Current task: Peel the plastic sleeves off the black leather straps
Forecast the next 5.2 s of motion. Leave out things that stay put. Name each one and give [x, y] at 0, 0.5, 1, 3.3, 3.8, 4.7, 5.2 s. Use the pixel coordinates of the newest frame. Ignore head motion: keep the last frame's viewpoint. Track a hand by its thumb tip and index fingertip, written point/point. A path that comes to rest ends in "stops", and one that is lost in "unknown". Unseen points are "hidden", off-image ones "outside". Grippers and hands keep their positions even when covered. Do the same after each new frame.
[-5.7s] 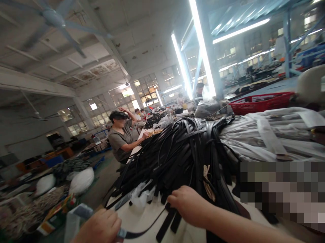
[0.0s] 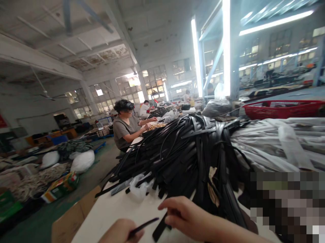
clear plastic sleeve: hidden hidden hidden [156, 178] [156, 184] [154, 198] [156, 194]
right hand: [167, 220]/[160, 212] [171, 204]/[167, 201] [171, 207]/[167, 204] [185, 161]/[191, 167] [175, 212]/[169, 223] [155, 226]/[164, 228] [168, 187]/[167, 186]

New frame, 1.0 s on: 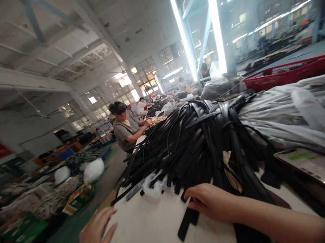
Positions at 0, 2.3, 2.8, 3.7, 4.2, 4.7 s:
clear plastic sleeve: hidden [168, 176] [169, 183] [171, 198] [172, 193] [166, 191]
left hand: [125, 216]/[128, 203] [156, 187]/[154, 193] unknown
right hand: [191, 205]/[185, 202] [195, 151]/[203, 156] [200, 217]/[193, 226] [179, 229]/[188, 229] [183, 183]/[182, 182] [204, 146]/[198, 147]

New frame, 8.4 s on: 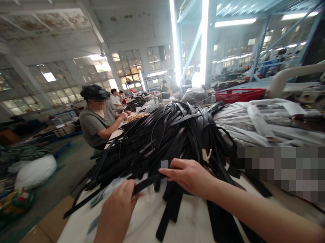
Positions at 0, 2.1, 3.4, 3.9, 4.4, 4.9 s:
clear plastic sleeve: [94, 224] [111, 227] hidden [105, 227] outside outside
black leather strap: [148, 182] [161, 214] [163, 189] [160, 200] [159, 231] [163, 230]
left hand: [142, 193]/[136, 187] [162, 210]/[161, 211] unknown
right hand: [171, 178]/[160, 172] [169, 220]/[167, 217] [169, 188]/[170, 193] [167, 203]/[170, 204] [171, 206]/[173, 205] [172, 231]/[174, 225]

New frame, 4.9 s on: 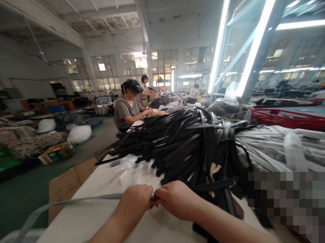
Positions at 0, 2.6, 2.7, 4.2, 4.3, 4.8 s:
clear plastic sleeve: hidden [125, 184] [122, 185] [161, 156] [179, 158] [165, 175]
right hand: [160, 200]/[163, 199] [137, 189]/[132, 172] [135, 186]/[134, 167] [199, 138]/[200, 139] [201, 138]/[202, 139] [150, 199]/[150, 199]

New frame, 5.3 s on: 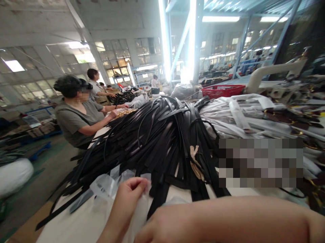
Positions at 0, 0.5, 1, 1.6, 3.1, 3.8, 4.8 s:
clear plastic sleeve: [142, 202] [135, 204] [134, 199] [135, 198] [143, 211] [138, 197] [105, 194]
black leather strap: hidden [151, 162] [145, 169] [147, 174] [152, 196] [159, 178] [148, 186]
left hand: [150, 180]/[150, 186] [143, 181]/[138, 187] [138, 179]/[137, 182] [139, 179]/[140, 182] [152, 195]/[150, 207] [144, 197]/[142, 205] [147, 192]/[149, 192]
right hand: outside [156, 155]/[155, 156] [151, 172]/[154, 174] [153, 170]/[157, 172] [152, 190]/[159, 185] [171, 164]/[168, 159] [157, 189]/[160, 188]

